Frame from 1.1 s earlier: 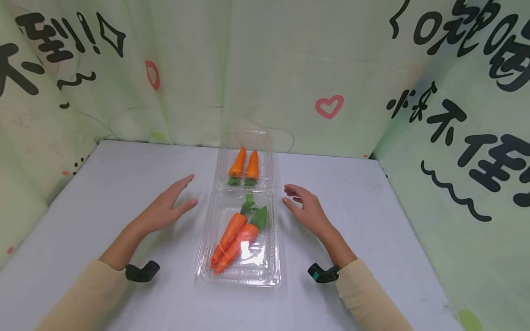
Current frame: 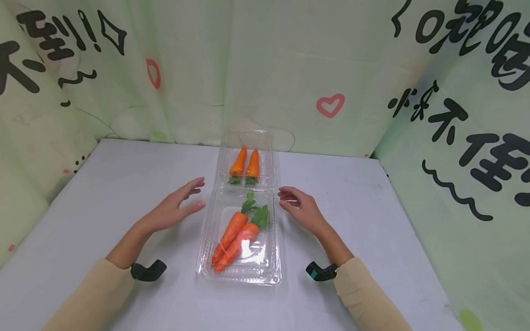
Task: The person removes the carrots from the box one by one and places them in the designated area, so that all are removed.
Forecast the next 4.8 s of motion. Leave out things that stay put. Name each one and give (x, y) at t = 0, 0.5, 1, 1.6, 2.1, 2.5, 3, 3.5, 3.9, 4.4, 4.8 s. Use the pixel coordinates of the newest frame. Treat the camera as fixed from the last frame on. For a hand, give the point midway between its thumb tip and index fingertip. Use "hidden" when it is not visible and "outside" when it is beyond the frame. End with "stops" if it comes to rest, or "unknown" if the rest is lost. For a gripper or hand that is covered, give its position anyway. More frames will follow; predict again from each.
left hand: (213, 191) (219, 195) (222, 197) stops

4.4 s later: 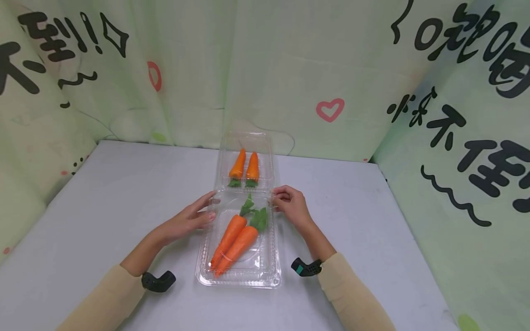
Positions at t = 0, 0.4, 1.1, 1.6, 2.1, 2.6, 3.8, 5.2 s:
left hand: (225, 202) (225, 202) (223, 198) (228, 195) (238, 197) unknown

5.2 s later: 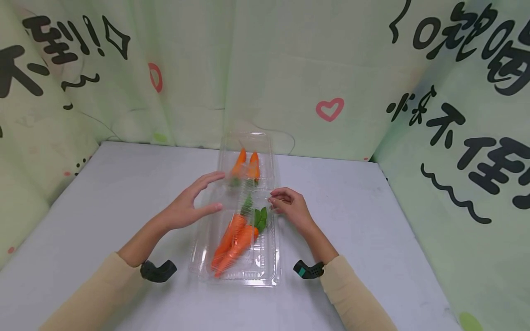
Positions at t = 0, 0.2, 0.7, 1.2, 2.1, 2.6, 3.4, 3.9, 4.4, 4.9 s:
clear plastic clamshell box: (237, 235) (237, 235) (235, 236) (235, 236) (233, 235) (229, 234) (223, 234) (220, 235) (218, 235) (214, 235)
left hand: (232, 190) (228, 188) (224, 185) (219, 180) (204, 174) (197, 172) (183, 172) (175, 173) (170, 176) (164, 181)

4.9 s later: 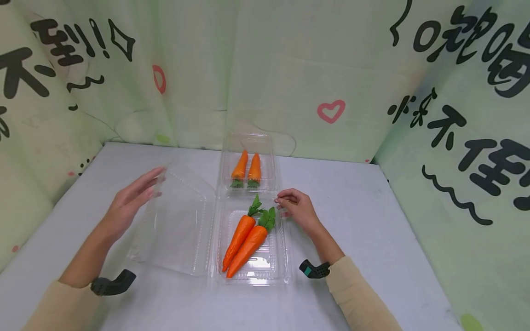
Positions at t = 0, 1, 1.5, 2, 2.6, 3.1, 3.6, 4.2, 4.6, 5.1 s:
left hand: (166, 181) (159, 187) (154, 186) (154, 191) (153, 194) (153, 199) (154, 203) (157, 209) (161, 211) (165, 208)

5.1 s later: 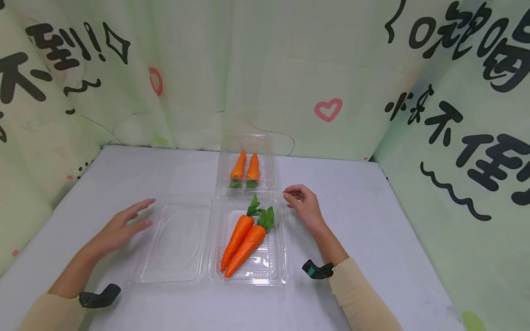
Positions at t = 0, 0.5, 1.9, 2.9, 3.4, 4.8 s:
left hand: (164, 209) (171, 207) (190, 203) (201, 202) (207, 203) (222, 201)
right hand: (291, 192) (291, 190) (280, 191) (273, 193) (269, 195) (262, 199)

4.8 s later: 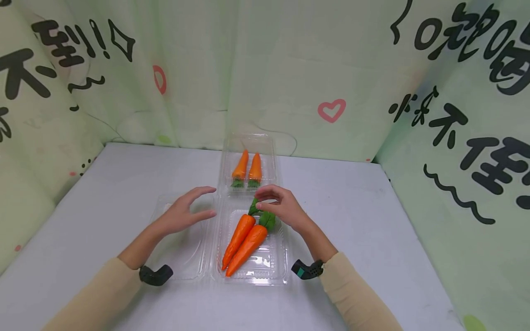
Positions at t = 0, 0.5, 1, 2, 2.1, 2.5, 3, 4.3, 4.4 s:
right hand: (264, 198) (262, 199) (258, 203) (255, 208) (255, 208) (253, 211) (251, 214) (250, 225) (249, 225)

